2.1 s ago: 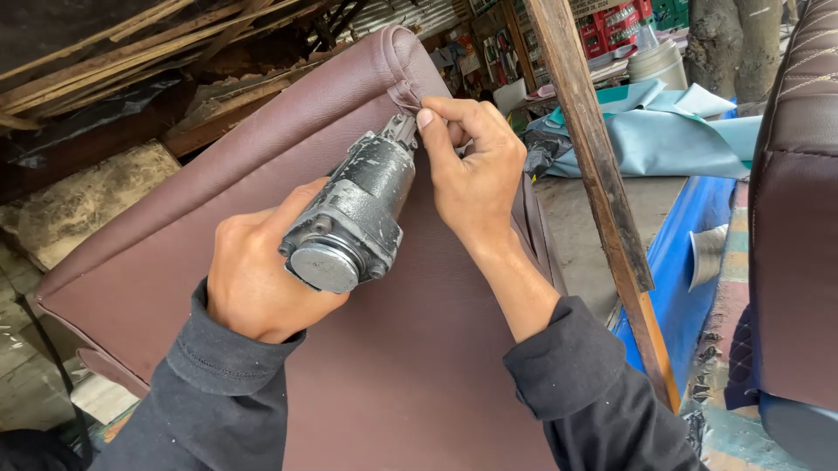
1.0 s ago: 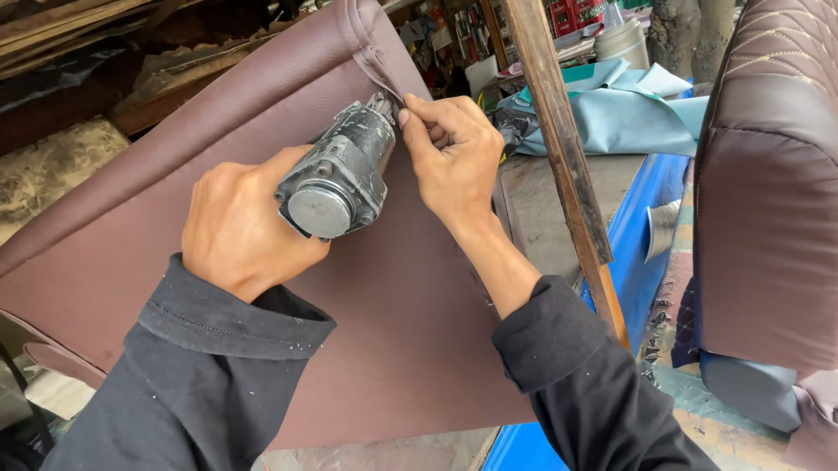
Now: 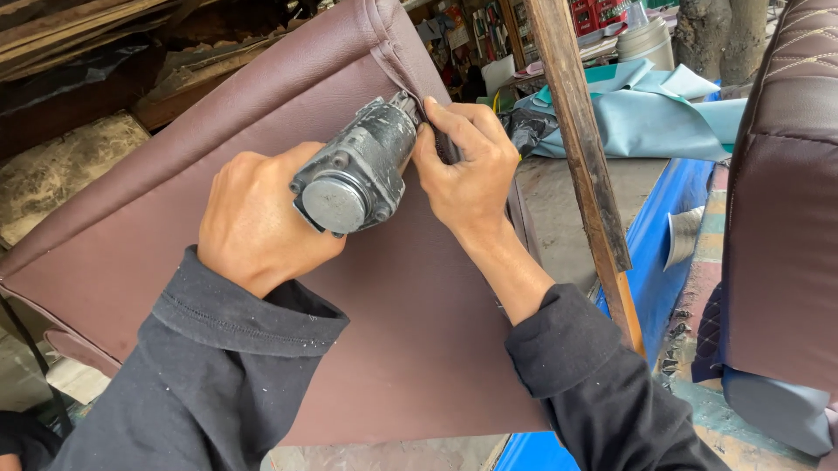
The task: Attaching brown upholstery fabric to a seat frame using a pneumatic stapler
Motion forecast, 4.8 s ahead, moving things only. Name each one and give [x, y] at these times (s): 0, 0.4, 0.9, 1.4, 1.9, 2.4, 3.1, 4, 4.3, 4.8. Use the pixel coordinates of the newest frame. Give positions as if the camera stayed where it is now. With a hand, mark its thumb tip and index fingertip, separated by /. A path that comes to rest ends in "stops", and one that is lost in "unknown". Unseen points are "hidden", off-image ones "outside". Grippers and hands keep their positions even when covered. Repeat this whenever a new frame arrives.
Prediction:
pneumatic stapler: [359, 167] [367, 190] [370, 180] [376, 201] [383, 205] [390, 212] [402, 243] [422, 259] [420, 263] [408, 268]
brown piping trim strip: [427, 115] [441, 134] [444, 144] [451, 202] [457, 209] [461, 190] [459, 180] [466, 206] [466, 207] [464, 200]
left hand: [329, 210]/[325, 195] [330, 240]/[348, 174] [339, 226]/[342, 187] [344, 244]/[360, 182] [351, 250]/[357, 198] [357, 257]/[359, 208] [382, 283]/[375, 223] [397, 302]/[395, 235] [398, 303]/[389, 240] [398, 309]/[381, 243]
right hand: [428, 123]/[427, 103] [436, 129]/[432, 119] [439, 132]/[431, 115] [440, 135]/[432, 118] [441, 139]/[430, 121] [447, 188]/[459, 162] [461, 182]/[459, 177] [475, 191]/[461, 176] [475, 190]/[465, 176] [462, 208]/[467, 185]

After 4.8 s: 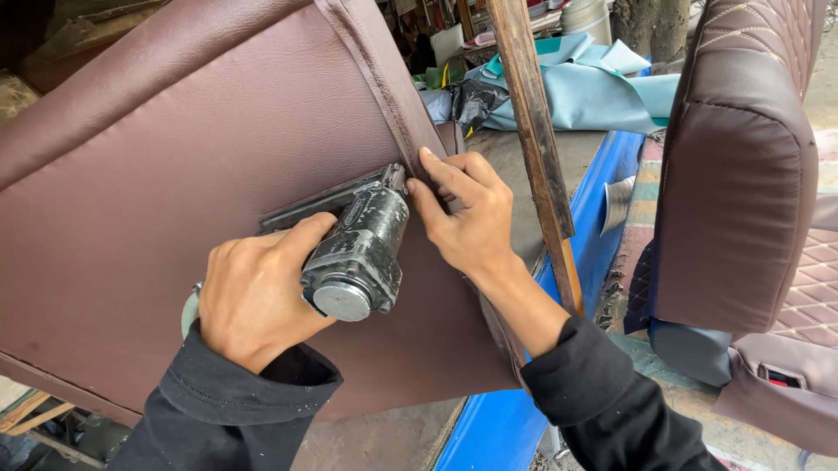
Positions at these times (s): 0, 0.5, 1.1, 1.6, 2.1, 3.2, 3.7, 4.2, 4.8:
pneumatic stapler: [361, 245] [380, 249] [382, 249] [390, 268] [392, 267] hidden hidden hidden [433, 357]
brown piping trim strip: [416, 173] [424, 168] [422, 174] [424, 180] [423, 182] [502, 181] [528, 238] [502, 242] [464, 245]
left hand: [353, 287]/[330, 219] [366, 286]/[347, 226] [380, 285]/[347, 222] [385, 303]/[360, 242] [388, 307]/[360, 243] unknown
right hand: [415, 180]/[420, 155] [431, 174]/[426, 155] [434, 192]/[428, 171] stops

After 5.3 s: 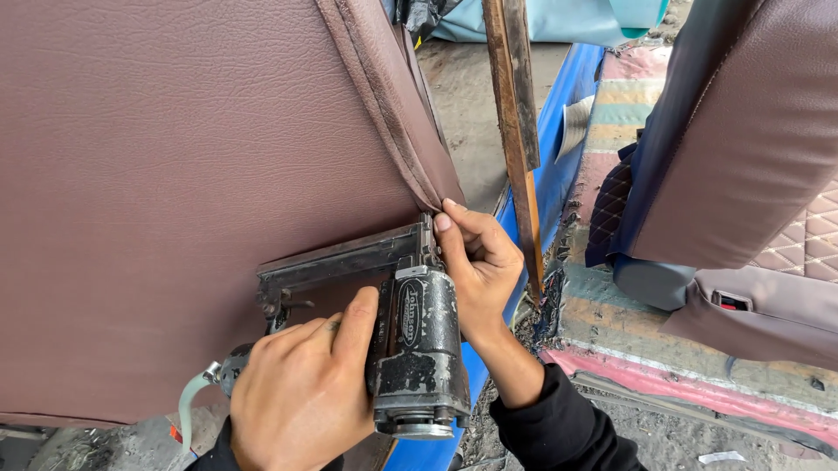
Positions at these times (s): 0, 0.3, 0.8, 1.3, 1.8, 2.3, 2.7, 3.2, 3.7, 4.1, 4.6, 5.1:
pneumatic stapler: [414, 330] [423, 326] [418, 316] [383, 327] [406, 319] [407, 311] [410, 300] [381, 298] [389, 282] [393, 278] [394, 257] [397, 369]
brown piping trim strip: [419, 183] [416, 186] [414, 182] [398, 150] [394, 153] [392, 153] [393, 152] [388, 119] [392, 114] [383, 112] [379, 105] [407, 149]
left hand: [378, 369]/[369, 287] [392, 361]/[375, 284] [379, 358]/[365, 297] [341, 371]/[324, 286] [367, 353]/[346, 279] [362, 349]/[349, 270] [367, 338]/[353, 265] [335, 352]/[322, 274] [361, 323]/[332, 255] [367, 316]/[336, 252] [373, 298]/[332, 263] [388, 421]/[355, 332]
right hand: [442, 221]/[447, 205] [441, 220]/[446, 205] [439, 221]/[441, 205] [412, 193]/[427, 178] [429, 180]/[430, 171] [432, 181]/[435, 174] [433, 180]/[434, 171] [402, 166]/[423, 159] [414, 155]/[416, 145] [416, 151]/[417, 141] [420, 148]/[415, 133] [451, 239]/[458, 214]

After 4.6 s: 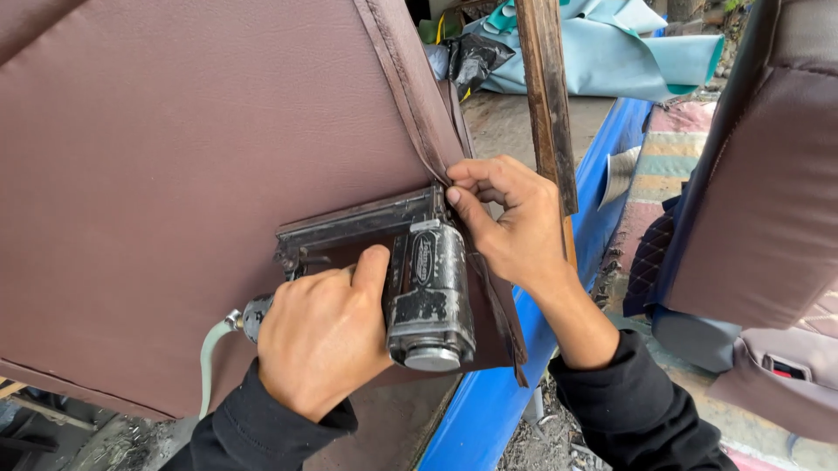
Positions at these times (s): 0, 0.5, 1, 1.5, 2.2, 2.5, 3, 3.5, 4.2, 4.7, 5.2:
pneumatic stapler: [426, 280] [419, 384] [433, 372] [432, 365] [446, 352] [450, 349] [446, 336] [444, 333] [444, 349] [444, 350] [455, 352]
brown piping trim strip: [427, 152] [447, 194] [453, 198] [449, 198] [445, 197] [444, 198] [436, 195] [434, 192] [437, 197] [438, 198] [445, 199]
left hand: [404, 314]/[373, 280] [406, 431]/[386, 345] [413, 413]/[403, 340] [414, 407]/[401, 332] [433, 378]/[413, 324] [429, 371]/[415, 318] [439, 375]/[404, 325] [429, 369]/[410, 309] [445, 386]/[417, 323] [446, 396]/[417, 320] [451, 386]/[422, 323]
right hand: [455, 190]/[451, 178] [478, 271]/[486, 249] [482, 278]/[484, 272] [474, 274]/[483, 277] [476, 269]/[478, 267] [478, 270]/[481, 261] [475, 264]/[480, 252] [484, 288]/[496, 267] [475, 287]/[488, 278] [482, 286]/[489, 282] [485, 284]/[488, 277]

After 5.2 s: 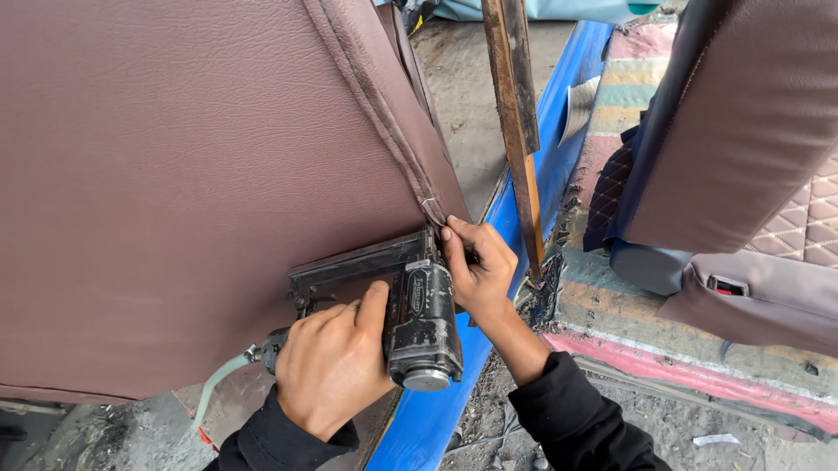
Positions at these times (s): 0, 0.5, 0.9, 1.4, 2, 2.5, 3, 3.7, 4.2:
pneumatic stapler: [420, 309] [433, 309] [428, 296] [432, 329] [437, 313] [436, 299] [432, 305] [441, 313] [447, 312]
left hand: [419, 345]/[383, 283] [424, 341]/[393, 287] [418, 330]/[386, 282] [448, 373]/[398, 302] [430, 343]/[400, 295] [438, 330]/[401, 287] [425, 335]/[402, 289] [440, 340]/[412, 296] [439, 336]/[416, 293]
right hand: [448, 234]/[450, 226] [450, 233]/[451, 226] [445, 246]/[452, 236] [455, 249]/[456, 243] [455, 246]/[458, 240] [457, 247]/[459, 249] stops

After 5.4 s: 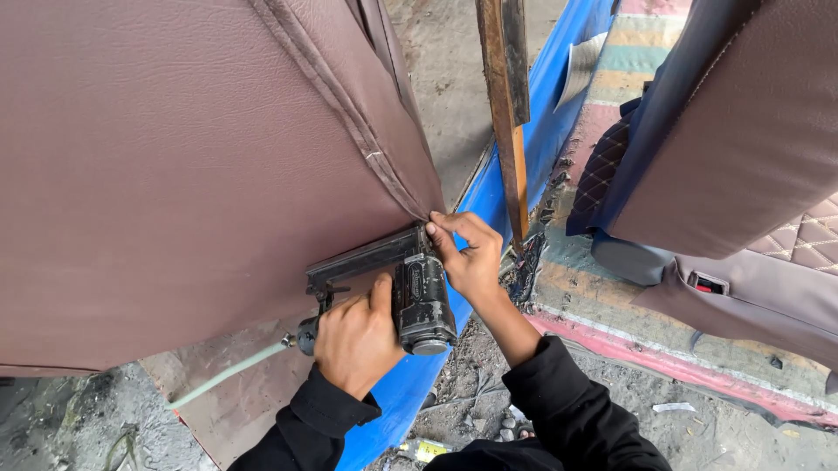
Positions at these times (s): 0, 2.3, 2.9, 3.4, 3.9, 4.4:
pneumatic stapler: [419, 293] hidden hidden [416, 394] [412, 385] [397, 364]
brown piping trim strip: [346, 110] [400, 29] [392, 65] [423, 90] [416, 95] [409, 96]
right hand: [430, 225]/[431, 217] [414, 189]/[432, 176] [440, 228]/[443, 229] [442, 224]/[442, 222] [443, 228]/[449, 227] [440, 225]/[444, 228]

